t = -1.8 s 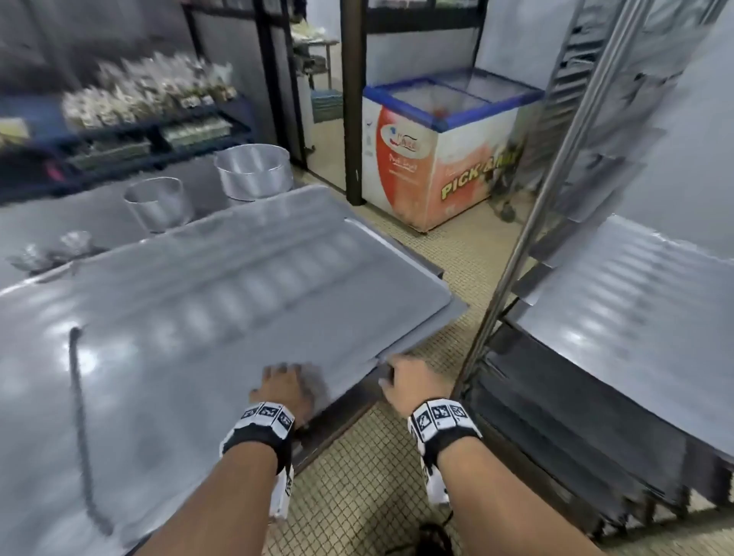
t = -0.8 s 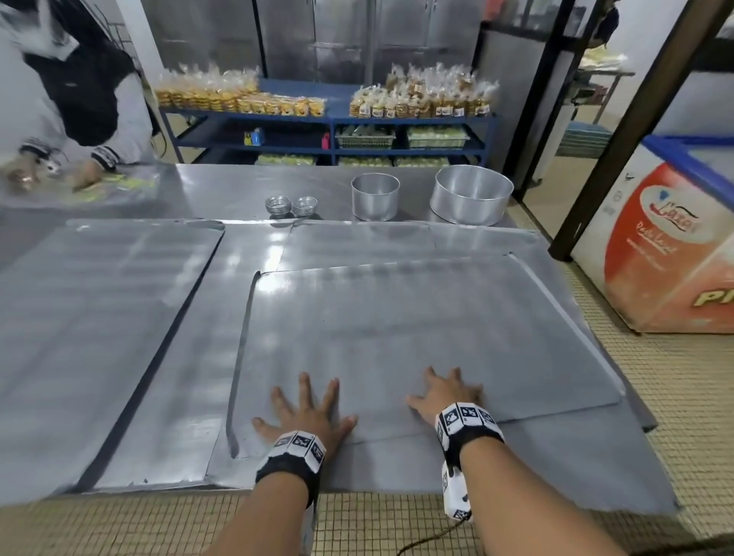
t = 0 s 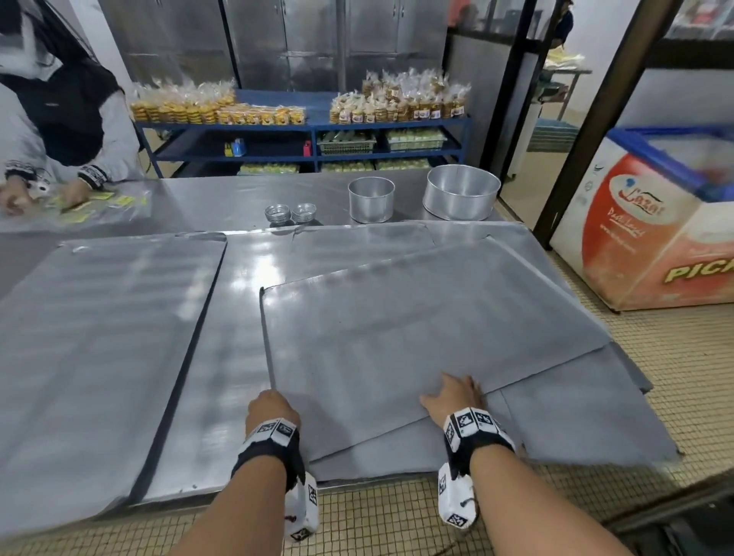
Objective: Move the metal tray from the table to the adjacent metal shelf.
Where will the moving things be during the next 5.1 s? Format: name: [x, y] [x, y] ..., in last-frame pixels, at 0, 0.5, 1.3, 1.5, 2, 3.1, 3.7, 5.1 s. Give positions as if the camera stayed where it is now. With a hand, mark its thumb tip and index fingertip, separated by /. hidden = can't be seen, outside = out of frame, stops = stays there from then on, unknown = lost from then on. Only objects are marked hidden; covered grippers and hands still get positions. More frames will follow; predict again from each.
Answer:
large flat metal baking tray: [419, 332] [405, 345] [403, 450] [418, 476] [434, 482] [399, 465] [251, 495] [4, 400]
left hand: [281, 415]/[274, 411] [279, 415]/[274, 412] outside outside [321, 477]/[302, 453] [296, 435]/[270, 417] [104, 522]/[96, 518] outside
right hand: [426, 397]/[442, 382] [407, 417]/[430, 428] outside outside outside outside outside [125, 441]/[143, 445]

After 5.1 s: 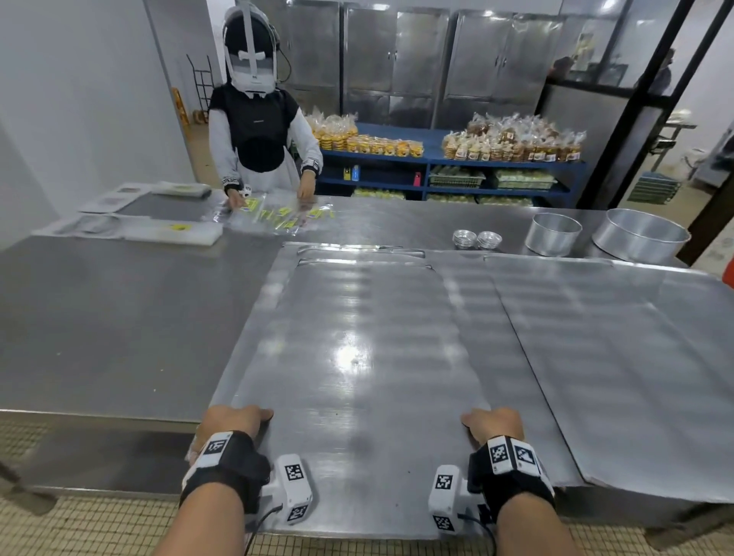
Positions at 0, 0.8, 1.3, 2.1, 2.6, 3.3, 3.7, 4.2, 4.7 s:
large flat metal baking tray: [365, 373] [363, 352] [362, 347] [356, 346] [423, 387] outside outside outside outside
left hand: [276, 409]/[247, 423] [278, 392]/[249, 408] [283, 374]/[262, 390] [271, 347]/[251, 353] [339, 348]/[322, 348] [551, 445]/[526, 428] [722, 546]/[686, 522] outside outside
right hand: [466, 425]/[473, 432] [444, 394]/[455, 401] [429, 376]/[446, 392] [438, 401]/[456, 410] [505, 514]/[524, 542] outside outside unknown

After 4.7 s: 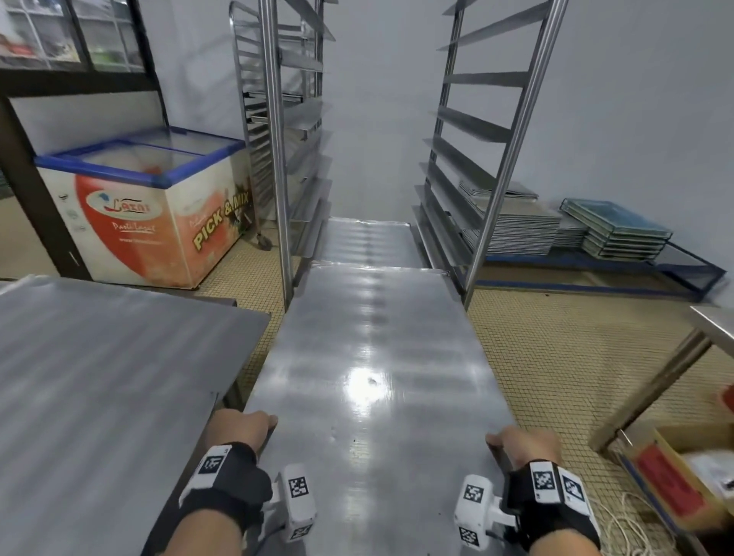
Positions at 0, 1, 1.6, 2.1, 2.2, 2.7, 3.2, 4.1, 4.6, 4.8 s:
large flat metal baking tray: [373, 390] [380, 299] [382, 279] [383, 274] [382, 274] [384, 266] [382, 257] [377, 236] stops
left hand: [272, 417]/[251, 432] [317, 320]/[297, 332] [323, 293]/[304, 304] [328, 290]/[308, 295] [335, 290]/[308, 290] [361, 350]/[359, 307] [357, 327]/[359, 291] [352, 290]/[359, 266] [351, 300]/[346, 277] [335, 316]/[329, 300]
right hand: [492, 442]/[513, 450] [453, 329]/[465, 334] [442, 302]/[454, 308] [443, 292]/[453, 298] [440, 289]/[455, 296] [411, 340]/[421, 309] [422, 327]/[414, 293] [417, 289]/[407, 268] [402, 297]/[405, 275] [385, 303]/[387, 282]

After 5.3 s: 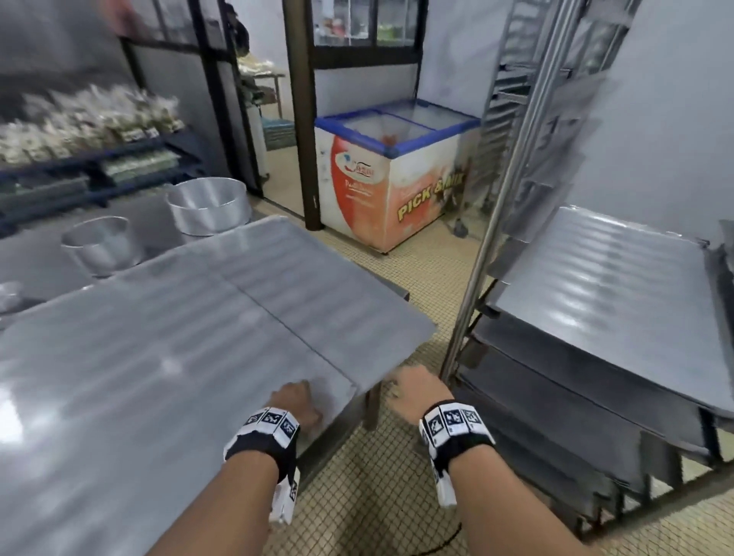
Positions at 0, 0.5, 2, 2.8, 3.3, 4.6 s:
large flat metal baking tray: [183, 384] [174, 385] [48, 535] outside outside outside
left hand: [319, 413]/[308, 395] [195, 469]/[154, 447] outside outside outside outside
right hand: [391, 396]/[388, 384] [284, 403]/[293, 385] [207, 507]/[266, 456] outside/[190, 506] outside/[151, 497] outside/[148, 529]

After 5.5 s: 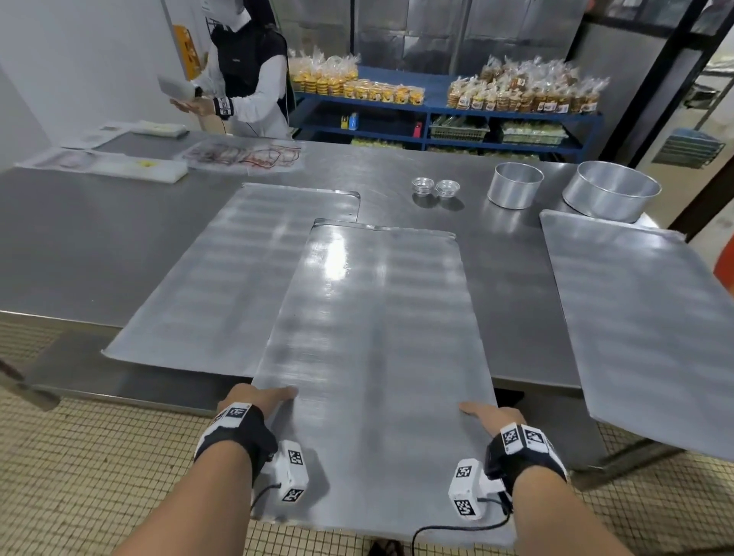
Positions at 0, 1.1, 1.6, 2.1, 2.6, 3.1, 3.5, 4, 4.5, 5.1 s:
large flat metal baking tray: [381, 350] [376, 329] [398, 322] [473, 410] outside outside outside outside outside outside
left hand: [302, 393]/[268, 409] [287, 333]/[267, 344] [307, 295]/[291, 300] [389, 331]/[380, 323] [510, 421]/[491, 402] [722, 552]/[678, 503] outside outside outside outside
right hand: [454, 407]/[481, 423] [465, 366]/[483, 382] [477, 398]/[504, 423] outside outside unknown

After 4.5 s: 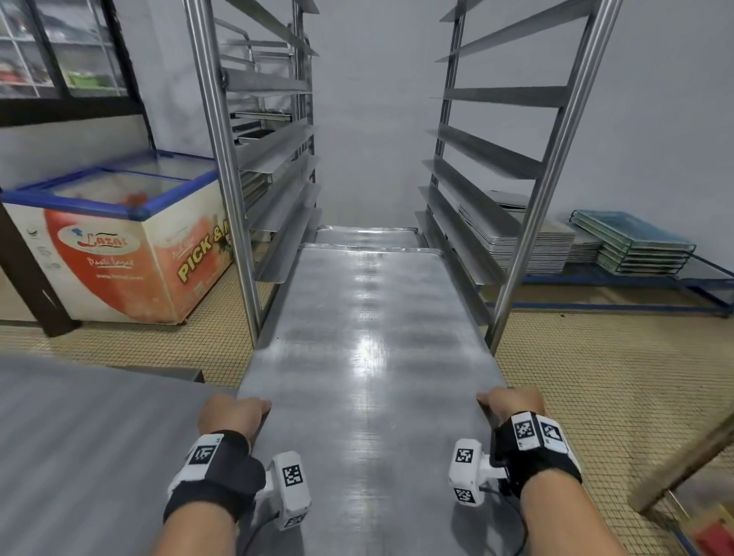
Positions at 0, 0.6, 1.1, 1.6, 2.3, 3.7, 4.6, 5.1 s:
large flat metal baking tray: [369, 373] [377, 318] [377, 309] [371, 310] [374, 294] [382, 249] [376, 265] [376, 265]
large flat metal baking tray: [86, 447] [86, 447] [86, 447] [86, 447] [86, 447] [86, 447] [6, 495] [23, 499]
left hand: [275, 405]/[252, 418] [289, 343]/[270, 350] [303, 324]/[281, 329] [358, 407]/[324, 355] [326, 405]/[337, 343] [335, 324]/[342, 289] [197, 477]/[160, 463] [156, 549]/outside
right hand: [478, 399]/[497, 405] [464, 336]/[479, 339] [451, 318]/[471, 319] [405, 401]/[434, 356] [416, 401]/[408, 348] [408, 322]/[403, 292] [297, 413]/[291, 393] [225, 438]/[220, 416]

